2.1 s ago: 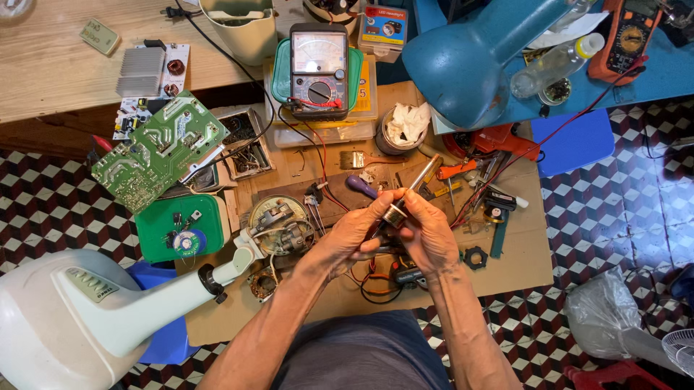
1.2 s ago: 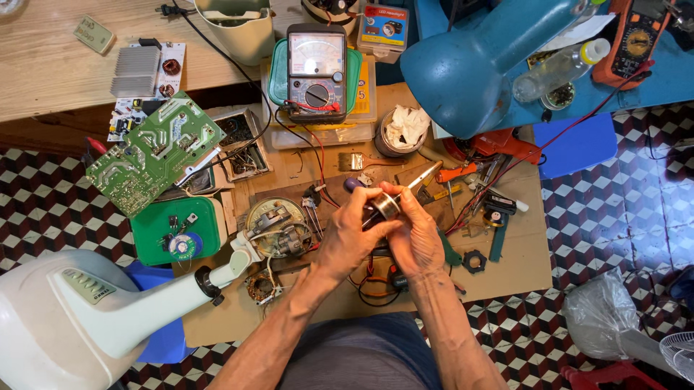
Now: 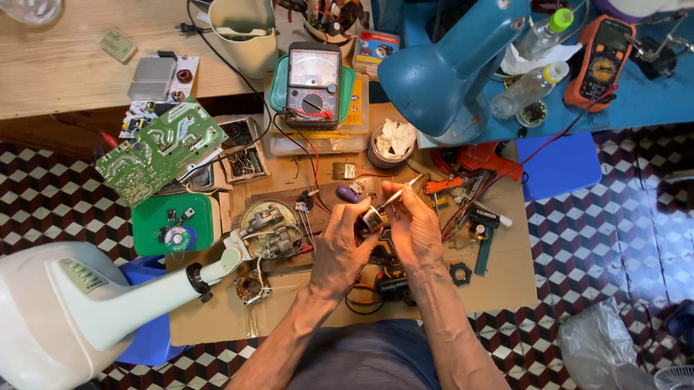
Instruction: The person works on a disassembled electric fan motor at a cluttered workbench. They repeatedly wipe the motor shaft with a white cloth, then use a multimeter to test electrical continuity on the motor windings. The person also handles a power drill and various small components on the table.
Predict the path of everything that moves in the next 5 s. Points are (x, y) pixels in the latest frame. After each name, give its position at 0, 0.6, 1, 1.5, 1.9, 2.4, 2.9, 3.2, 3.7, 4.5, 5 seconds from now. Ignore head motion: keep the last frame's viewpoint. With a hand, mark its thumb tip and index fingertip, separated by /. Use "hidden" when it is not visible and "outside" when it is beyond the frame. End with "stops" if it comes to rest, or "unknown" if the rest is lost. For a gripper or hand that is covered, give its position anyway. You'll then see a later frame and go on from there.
metal motor rotor with shaft: (372, 218) (380, 215) (369, 170) (370, 166) (358, 183) (358, 199) (370, 203) (381, 202) (382, 204) (401, 219) (403, 218)
left hand: (378, 230)/(365, 204) (363, 204)/(385, 219) (382, 179)/(362, 156) (380, 177)/(362, 155) (347, 181)/(359, 182) (356, 206)/(348, 199) (372, 209)/(365, 206) (370, 211)/(387, 206) (382, 209)/(379, 195) (406, 231)/(405, 218) (383, 212)/(412, 217)
right hand: (409, 189)/(396, 186) (400, 181)/(383, 183) (396, 154)/(380, 156) (395, 153)/(385, 148) (413, 178)/(404, 170) (380, 212)/(375, 205) (388, 218)/(386, 215) (397, 216)/(395, 214) (411, 214)/(406, 210) (416, 188)/(412, 185) (424, 193)/(411, 197)

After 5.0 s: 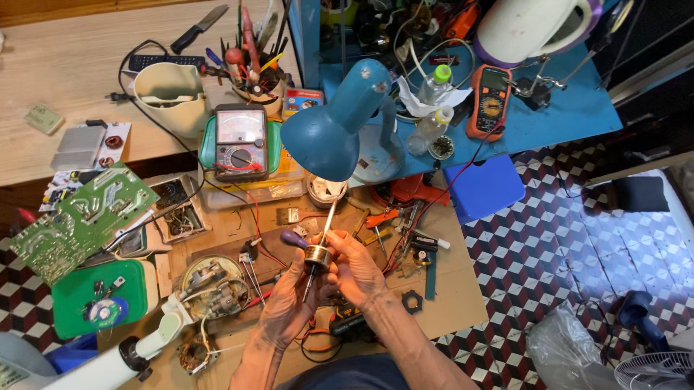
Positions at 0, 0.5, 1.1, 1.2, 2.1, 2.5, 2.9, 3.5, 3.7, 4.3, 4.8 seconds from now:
metal motor rotor with shaft: (318, 257) (315, 281) (250, 301) (251, 308) (213, 313) (224, 291) (227, 284) (234, 267) (253, 268) (262, 280) (283, 291)
large crumpled white tissue: (327, 188) (327, 188) (327, 188) (327, 188) (327, 188) (320, 175) (319, 179) (326, 197) (304, 245) (289, 260) (309, 269)
left hand: (296, 254)/(326, 254) (300, 280)/(320, 279) (241, 304)/(250, 294) (252, 316)/(247, 298) (209, 318)/(209, 305) (221, 294)/(223, 284) (224, 285)/(228, 274) (236, 276)/(230, 256) (254, 280)/(249, 258) (232, 275)/(266, 278) (287, 307)/(279, 286)
right hand: (333, 229)/(323, 235) (359, 220)/(359, 218) (369, 230)/(366, 223) (354, 242)/(351, 235) (296, 234)/(298, 229) (292, 181)/(296, 172) (298, 184)/(300, 188) (308, 200)/(312, 194) (298, 235)/(300, 225) (283, 264)/(267, 258) (300, 271)/(284, 267)

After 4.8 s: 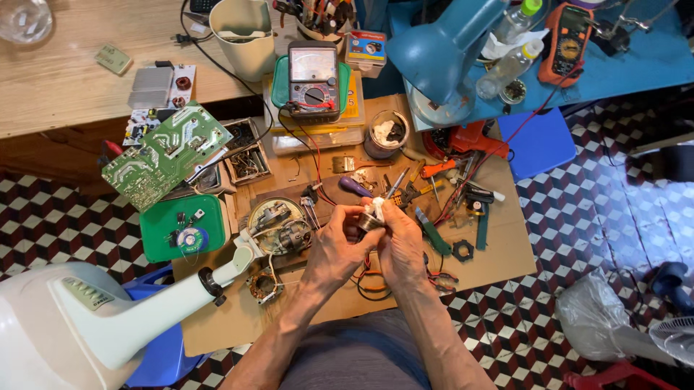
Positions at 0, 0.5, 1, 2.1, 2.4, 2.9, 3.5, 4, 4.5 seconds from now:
metal motor rotor with shaft: (371, 219) (369, 245) (341, 229) (330, 245) (322, 252) (303, 228) (317, 202) (316, 211) (321, 203)
large crumpled white tissue: (377, 208) (374, 234) (351, 240) (345, 257) (341, 268) (343, 276) (378, 224) (366, 185) (300, 209)
left hand: (378, 232)/(364, 215) (355, 250)/(365, 244) (325, 240)/(330, 229) (323, 256)/(332, 246) (312, 265)/(321, 247) (304, 224)/(304, 230) (328, 197)/(312, 207) (326, 204)/(307, 209) (288, 203)/(300, 201)
right hand: (389, 200)/(370, 197) (385, 233)/(367, 231) (355, 250)/(352, 245) (336, 271)/(338, 266) (330, 275)/(332, 270) (331, 279)/(331, 274) (370, 223)/(371, 215) (361, 183)/(360, 177) (322, 226)/(313, 206)

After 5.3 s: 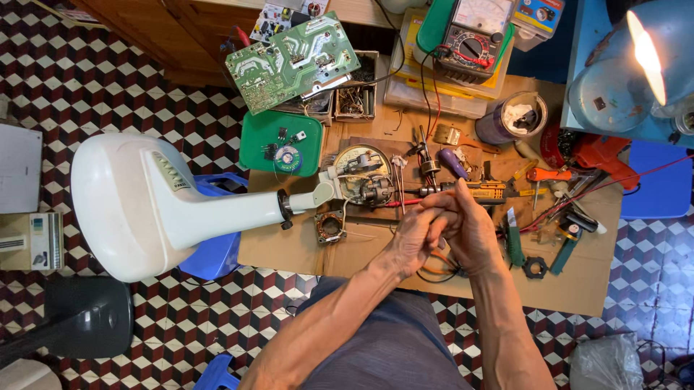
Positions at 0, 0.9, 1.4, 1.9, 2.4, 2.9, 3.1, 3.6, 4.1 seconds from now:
large crumpled white tissue: (442, 236) (435, 252) (470, 216) (482, 171) (540, 133) (503, 111) (511, 113) stops
white fan body with open motor housing: (197, 212) (197, 212) (197, 212) (197, 212) (197, 212) (197, 212) (197, 212) (185, 215) (181, 215)
left hand: (438, 205)/(455, 202) (438, 223)/(448, 219) (473, 197)/(477, 189) (483, 157)/(481, 149) (431, 173)/(427, 166) (320, 203)/(308, 192) (311, 211)/(299, 190) (313, 219)/(307, 201) (312, 220)/(302, 195)
right hand: (468, 184)/(434, 201) (476, 214)/(443, 232) (504, 201)/(492, 188) (503, 171)/(490, 165) (556, 128)/(558, 121) (500, 123)/(514, 106) (446, 155)/(464, 134) (360, 177)/(357, 158) (353, 176)/(352, 155)

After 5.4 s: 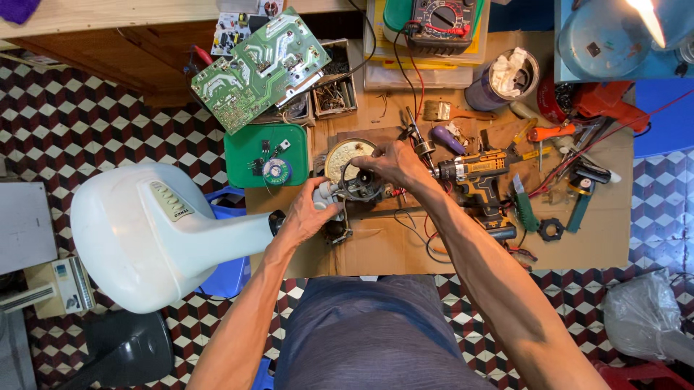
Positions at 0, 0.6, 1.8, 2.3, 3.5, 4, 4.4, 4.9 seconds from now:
white fan body with open motor housing: (195, 236) (191, 241) (198, 241) (204, 234) (237, 194) stops
small stained tissue scrap: (457, 132) (457, 132) (457, 132) (457, 132) (447, 137) (459, 146) (449, 154) (448, 154)
left hand: (339, 207)/(324, 180) (337, 179)/(322, 157) (341, 166)/(328, 151) (342, 166)/(329, 152) (428, 146)/(415, 131) (428, 145)/(418, 136) (456, 129)/(452, 133) (446, 134)/(445, 139)
right hand: (355, 161)/(371, 168) (441, 221)/(432, 221) (425, 286)/(424, 284) (435, 242)/(431, 240) (465, 123)/(468, 121) (481, 124)/(478, 129) stops

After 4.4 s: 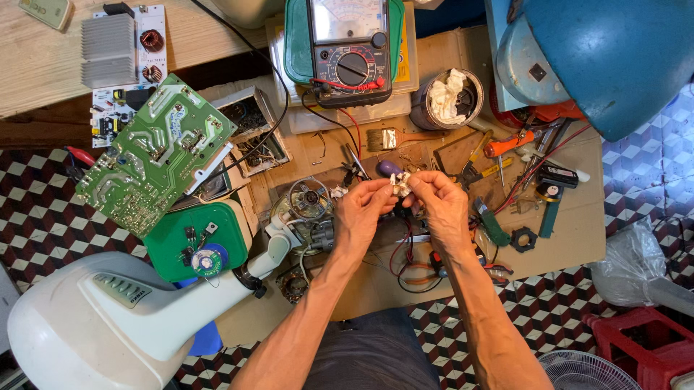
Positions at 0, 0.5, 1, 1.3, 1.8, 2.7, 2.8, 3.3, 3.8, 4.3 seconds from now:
small stained tissue scrap: (400, 184) (398, 187) (387, 188) (385, 190) (391, 201) (381, 205) (390, 206) (409, 172) (388, 181) (370, 219)
left hand: (389, 189)/(390, 182) (379, 197)/(383, 193) (378, 193)/(384, 190) (373, 194)/(377, 190) (385, 197)/(392, 196) (378, 208)/(386, 201) (379, 211)/(390, 203) (387, 210)/(388, 195) (335, 197)/(337, 198) (343, 187)/(339, 185)
right hand: (414, 181)/(410, 181) (418, 179)/(413, 180) (417, 181)/(398, 182) (401, 194)/(394, 191) (399, 206)/(402, 198) (391, 205)/(391, 204) (394, 208)/(399, 203) (414, 176)/(419, 170) (393, 196)/(393, 191) (375, 221)/(379, 212)

